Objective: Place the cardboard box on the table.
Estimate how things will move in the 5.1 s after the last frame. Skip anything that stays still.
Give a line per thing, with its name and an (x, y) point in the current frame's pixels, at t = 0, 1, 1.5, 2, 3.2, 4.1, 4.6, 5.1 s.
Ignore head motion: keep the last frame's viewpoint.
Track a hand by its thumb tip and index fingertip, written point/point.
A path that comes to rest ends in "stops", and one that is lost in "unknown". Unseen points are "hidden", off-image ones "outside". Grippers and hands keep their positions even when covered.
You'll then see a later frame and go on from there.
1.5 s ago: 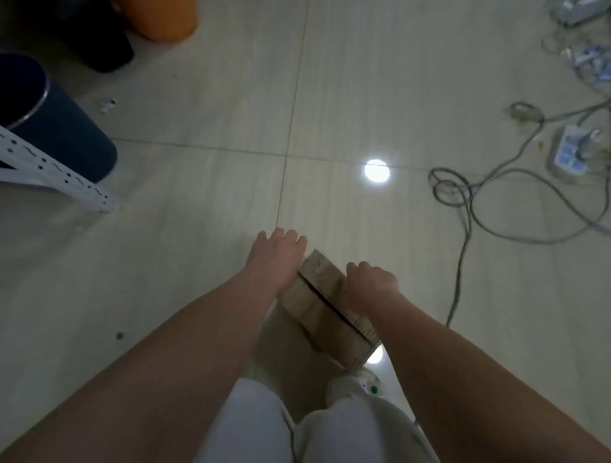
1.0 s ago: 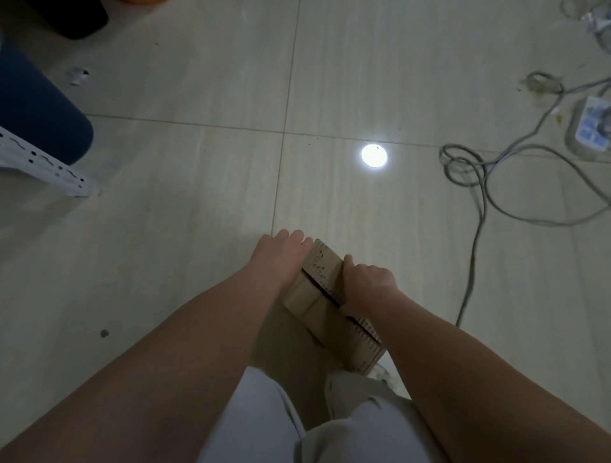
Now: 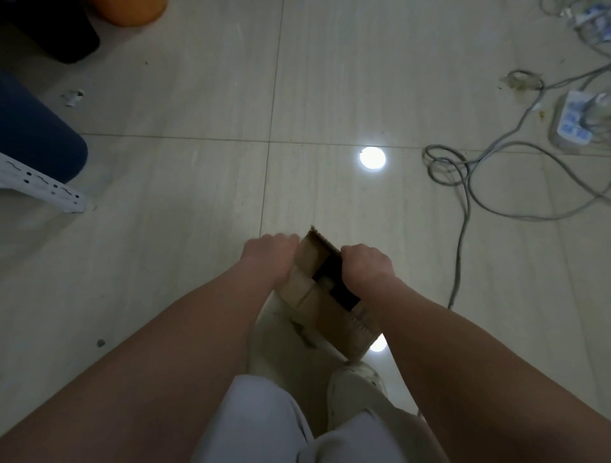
brown cardboard box with torn white label: (327, 298) hidden hidden hidden hidden hidden outside outside

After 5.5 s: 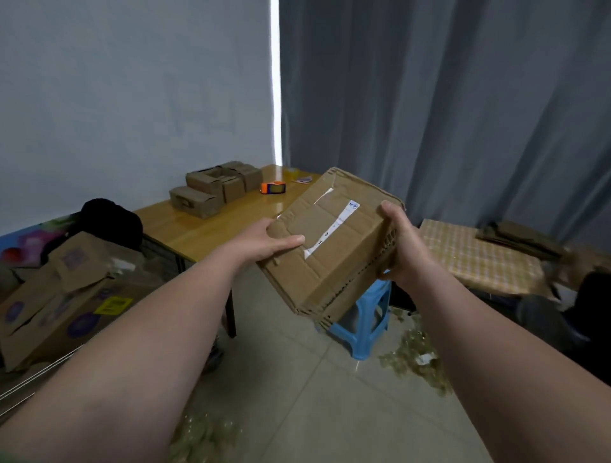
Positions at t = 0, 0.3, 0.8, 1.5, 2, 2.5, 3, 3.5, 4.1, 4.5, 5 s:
brown cardboard box with torn white label: (331, 246) (310, 188) (302, 170) (299, 151) (278, 165) (262, 173) (264, 169) (268, 170) (265, 172) (264, 171) (260, 169)
left hand: (306, 236)/(288, 228) (288, 178)/(273, 179) (277, 147)/(270, 155) (283, 135)/(280, 145) (254, 148)/(255, 155) (233, 164)/(234, 176) (239, 170)/(243, 180) (250, 178)/(255, 182) (235, 164)/(235, 175) (249, 174)/(242, 170) (264, 181)/(248, 172)
right hand: (378, 199)/(384, 217) (344, 157)/(349, 179) (325, 158)/(335, 166) (315, 149)/(314, 154) (288, 151)/(290, 156) (264, 160)/(270, 162) (262, 162)/(262, 167) (261, 163)/(262, 170) (265, 167)/(265, 171) (273, 177)/(269, 179) (276, 181)/(277, 182)

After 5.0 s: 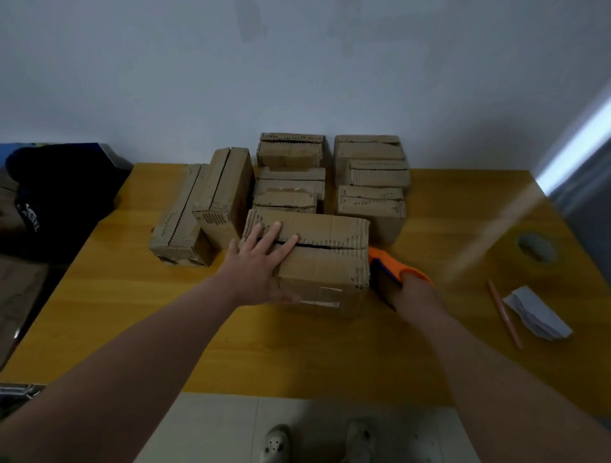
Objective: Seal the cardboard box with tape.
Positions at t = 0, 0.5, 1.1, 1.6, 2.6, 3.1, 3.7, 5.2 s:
brown cardboard box with torn white label: (307, 262) (308, 256) (319, 278) (319, 285) (313, 282) (313, 282) (313, 282) (320, 279)
blue and orange tape dispenser: (393, 278) (390, 204) (327, 220) (334, 233) (332, 235) (330, 243) (333, 242) (358, 248)
left hand: (299, 298)/(296, 233) (295, 280)/(301, 211) (307, 300)/(314, 229) (308, 299)/(318, 234) (246, 222)/(249, 232) (241, 240)/(242, 257) (257, 242)/(257, 250) (291, 294)/(303, 218)
right hand: (394, 286)/(399, 288) (418, 184)/(417, 203) (325, 224)/(330, 192) (341, 249)/(338, 203) (336, 254)/(329, 206) (333, 259)/(328, 208) (339, 256)/(335, 204) (375, 263)/(355, 218)

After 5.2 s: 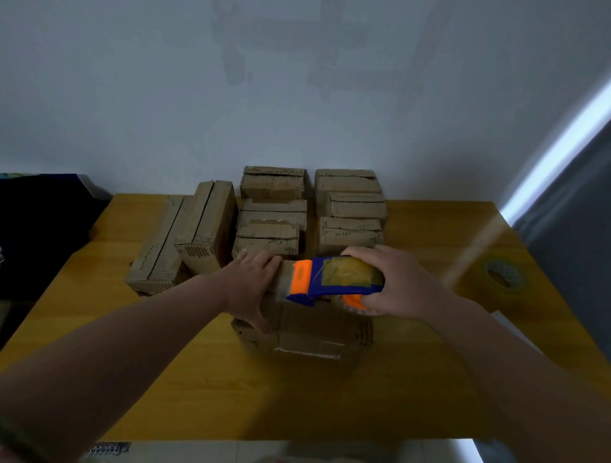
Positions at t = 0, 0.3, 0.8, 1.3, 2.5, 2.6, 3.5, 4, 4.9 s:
blue and orange tape dispenser: (340, 280) (341, 278) (389, 289) (389, 291) (389, 292) (388, 291) (402, 277) (412, 270) (396, 290)
left hand: (275, 329)/(286, 251) (297, 330)/(318, 261) (280, 334)/(296, 257) (328, 340)/(337, 262) (347, 345)/(340, 263) (361, 343)/(333, 266) (298, 318)/(252, 268) (292, 331)/(259, 261) (294, 326)/(267, 256)
right hand: (356, 296)/(336, 252) (357, 294)/(340, 248) (406, 305)/(384, 265) (399, 307)/(385, 268) (395, 282)/(374, 258) (396, 283)/(377, 263) (409, 276)/(389, 241) (418, 270)/(400, 233) (405, 289)/(389, 255)

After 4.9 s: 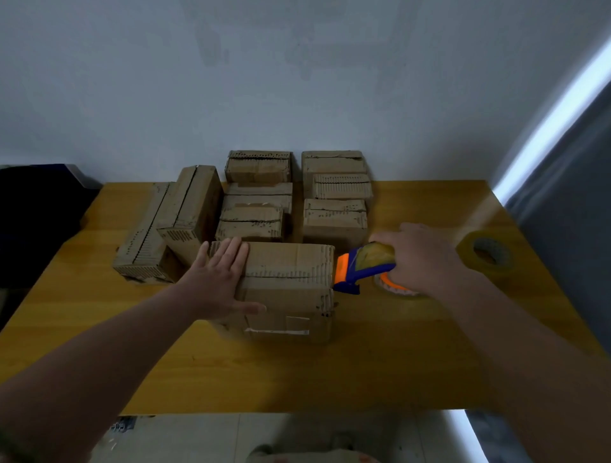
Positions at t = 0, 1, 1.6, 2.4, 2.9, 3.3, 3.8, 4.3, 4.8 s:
brown cardboard box with torn white label: (273, 288) (270, 281) (277, 282) (274, 290) (274, 287) (263, 296) (254, 305) stops
blue and orange tape dispenser: (370, 266) (405, 262) (383, 274) (389, 286) (382, 252) (353, 248) (318, 262) (290, 280) (273, 308)
left hand: (266, 302)/(245, 237) (343, 302)/(335, 244) (346, 303)/(336, 243) (330, 332)/(348, 270) (327, 322)/(345, 277) (267, 354)/(321, 323) (250, 253)/(266, 271) (245, 281)/(255, 280) (227, 306)/(227, 309)
right hand: (379, 265)/(364, 232) (422, 275)/(396, 240) (391, 278)/(387, 270) (374, 288)/(385, 277) (376, 262)/(402, 237) (353, 268)/(367, 228) (331, 295)/(320, 240) (310, 314)/(293, 254) (295, 341)/(270, 275)

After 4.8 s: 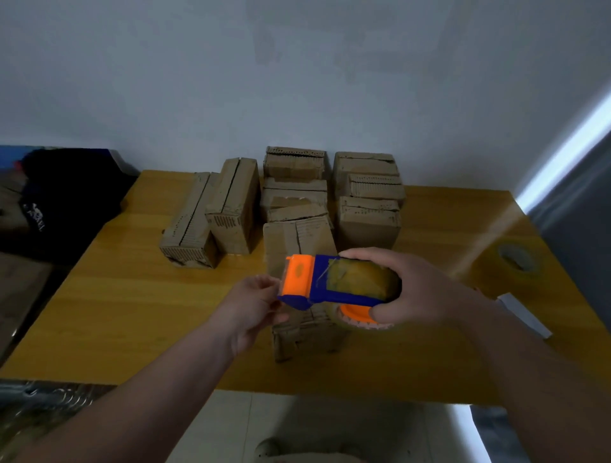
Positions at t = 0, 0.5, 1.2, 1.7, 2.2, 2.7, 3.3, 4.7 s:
blue and orange tape dispenser: (344, 284) (368, 311) (336, 317) (330, 318) (328, 318) (330, 318) (394, 299) (436, 296)
left hand: (285, 285)/(287, 287) (263, 326)/(266, 340) (254, 326)/(257, 347) (264, 328)/(267, 346) (263, 332)/(262, 337) (282, 319)/(290, 301) (281, 316)/(297, 293) (351, 299)/(343, 281)
right hand: (364, 316)/(341, 254) (388, 340)/(355, 284) (352, 340)/(316, 283) (344, 337)/(310, 282) (341, 338)/(309, 283) (343, 336)/(312, 282) (409, 324)/(372, 271) (452, 315)/(418, 269)

